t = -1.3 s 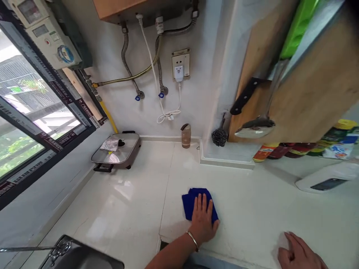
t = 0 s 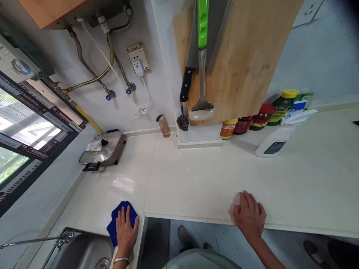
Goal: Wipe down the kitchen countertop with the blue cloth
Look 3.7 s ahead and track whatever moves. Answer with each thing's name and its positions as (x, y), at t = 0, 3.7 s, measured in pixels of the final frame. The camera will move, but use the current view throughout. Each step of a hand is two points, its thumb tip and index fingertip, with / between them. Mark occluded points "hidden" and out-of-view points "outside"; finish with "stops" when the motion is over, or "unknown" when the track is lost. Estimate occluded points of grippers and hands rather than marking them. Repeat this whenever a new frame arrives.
blue cloth: (122, 222) (167, 169)
left hand: (135, 217)/(127, 207) (180, 174)/(175, 162)

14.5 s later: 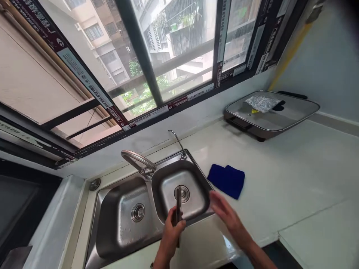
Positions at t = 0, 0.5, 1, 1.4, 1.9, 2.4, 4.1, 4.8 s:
blue cloth: (227, 180) (227, 180) (227, 180) (227, 180) (227, 180) (223, 166) hidden (257, 181)
black smartphone: (178, 213) (213, 228) (226, 237) (282, 250) (312, 255) (302, 236) (331, 266) (338, 255)
left hand: (191, 221)/(185, 207) (223, 242)/(211, 215) (239, 262)/(229, 227) outside/(273, 234) (244, 186)/(236, 177) (235, 164)/(231, 156) unknown
right hand: (214, 205)/(211, 191) (221, 235)/(209, 213) (238, 239)/(223, 221) (298, 252)/(262, 229) (329, 245)/(279, 234) (324, 234)/(273, 215) outside/(299, 241) outside/(307, 232)

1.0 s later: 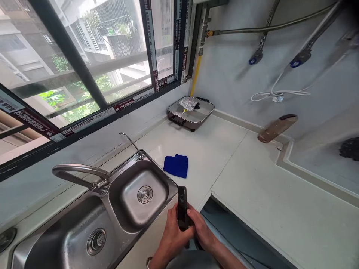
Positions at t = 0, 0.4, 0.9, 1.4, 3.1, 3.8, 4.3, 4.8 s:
blue cloth: (176, 165) (176, 165) (176, 165) (174, 157) hidden (195, 161) stops
black smartphone: (182, 211) (212, 200) (224, 194) (218, 185) (229, 194) (232, 187) (219, 194) (215, 212)
left hand: (193, 225)/(183, 203) (222, 219)/(207, 193) (188, 167)/(183, 163) (181, 153)/(178, 148) unknown
right hand: (189, 208)/(179, 200) (218, 196)/(201, 192) (228, 184)/(210, 190) (225, 178)/(204, 179) (238, 186)/(216, 188) (239, 182)/(220, 182) unknown

